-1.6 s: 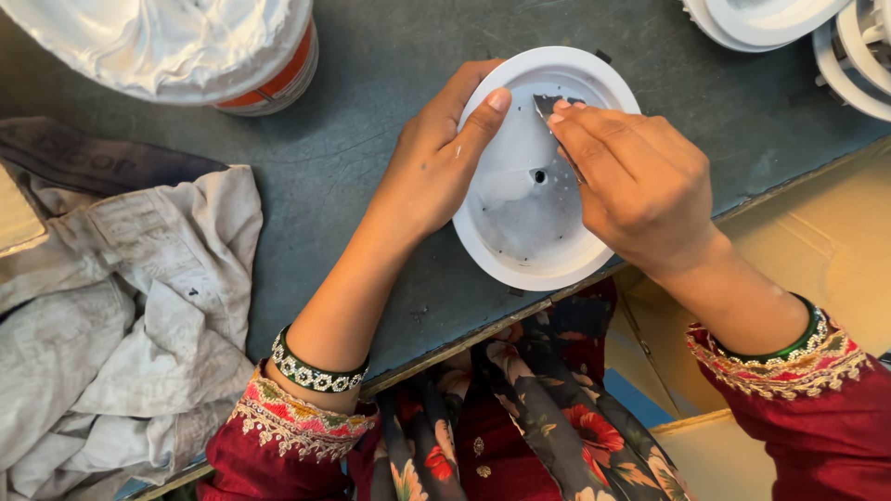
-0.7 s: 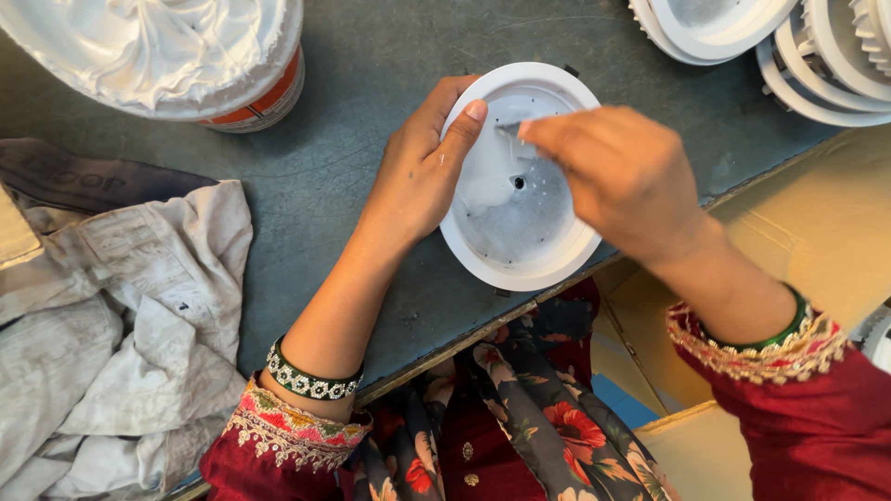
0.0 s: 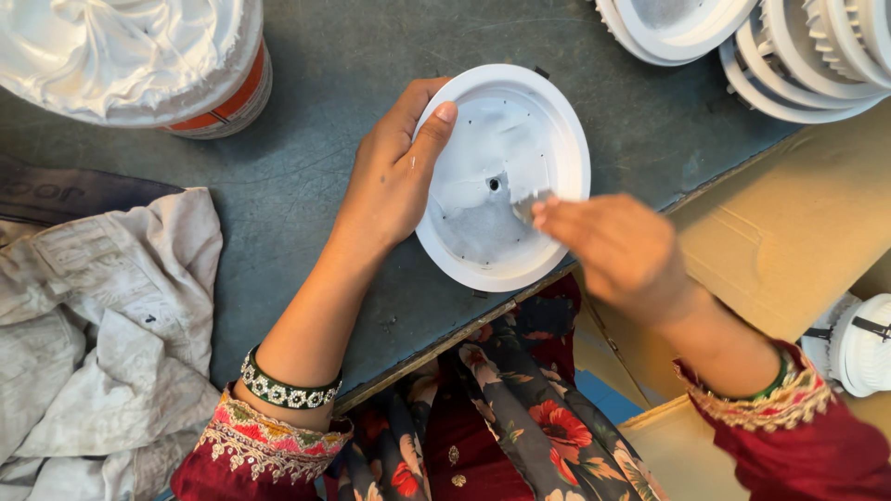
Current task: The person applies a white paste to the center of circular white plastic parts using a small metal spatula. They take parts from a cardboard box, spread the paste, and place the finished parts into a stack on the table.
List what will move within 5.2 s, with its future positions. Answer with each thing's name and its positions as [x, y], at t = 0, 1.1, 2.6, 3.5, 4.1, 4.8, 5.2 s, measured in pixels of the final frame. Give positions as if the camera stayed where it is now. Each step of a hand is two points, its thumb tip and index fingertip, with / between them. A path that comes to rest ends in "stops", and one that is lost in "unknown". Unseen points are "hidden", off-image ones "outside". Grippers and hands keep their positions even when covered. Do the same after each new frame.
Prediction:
small metal spatula: [530, 207] [558, 131] [537, 130] [535, 25] hidden hidden outside
round white plastic housing: [498, 178] [534, 186] [520, 183] [519, 163] [529, 158] [528, 153] [538, 153]
left hand: [446, 108]/[459, 98] [479, 152]/[472, 122] [468, 103]/[473, 93] [442, 73]/[454, 69] [463, 76]/[470, 77] [461, 68]/[467, 62] [470, 65]/[471, 63]
right hand: [571, 230]/[540, 216] [587, 167]/[560, 144] [576, 161]/[539, 147] [607, 83]/[576, 29] outside outside outside

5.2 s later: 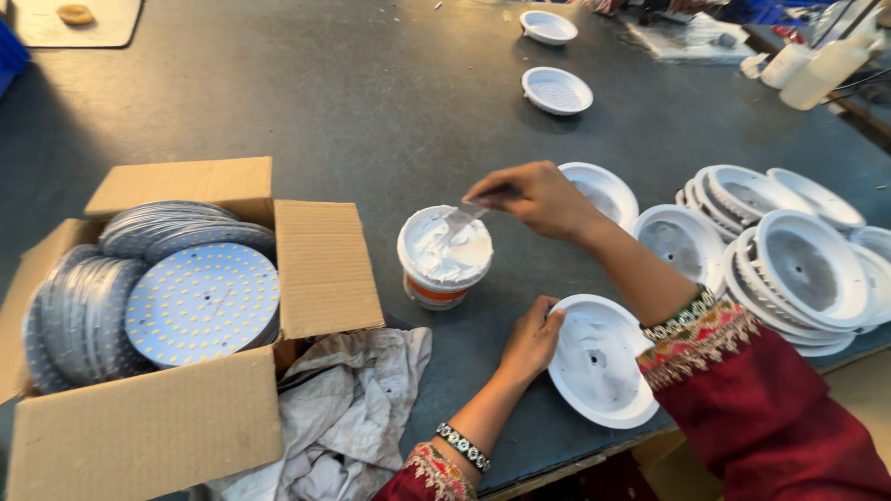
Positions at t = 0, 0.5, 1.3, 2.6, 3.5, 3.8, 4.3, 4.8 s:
small metal spatula: [466, 214] [469, 236] [471, 218] [514, 251] [592, 312] [577, 327] [612, 316] [621, 369]
round white plastic housing: [601, 360] [598, 361] [596, 361] [594, 363] [587, 345] stops
right hand: [482, 207]/[467, 198] [497, 245]/[475, 239] [496, 214]/[483, 206] [528, 233]/[510, 232] [602, 326]/[594, 310] [597, 344]/[581, 324] [622, 325]/[611, 311] [648, 389]/[627, 373]

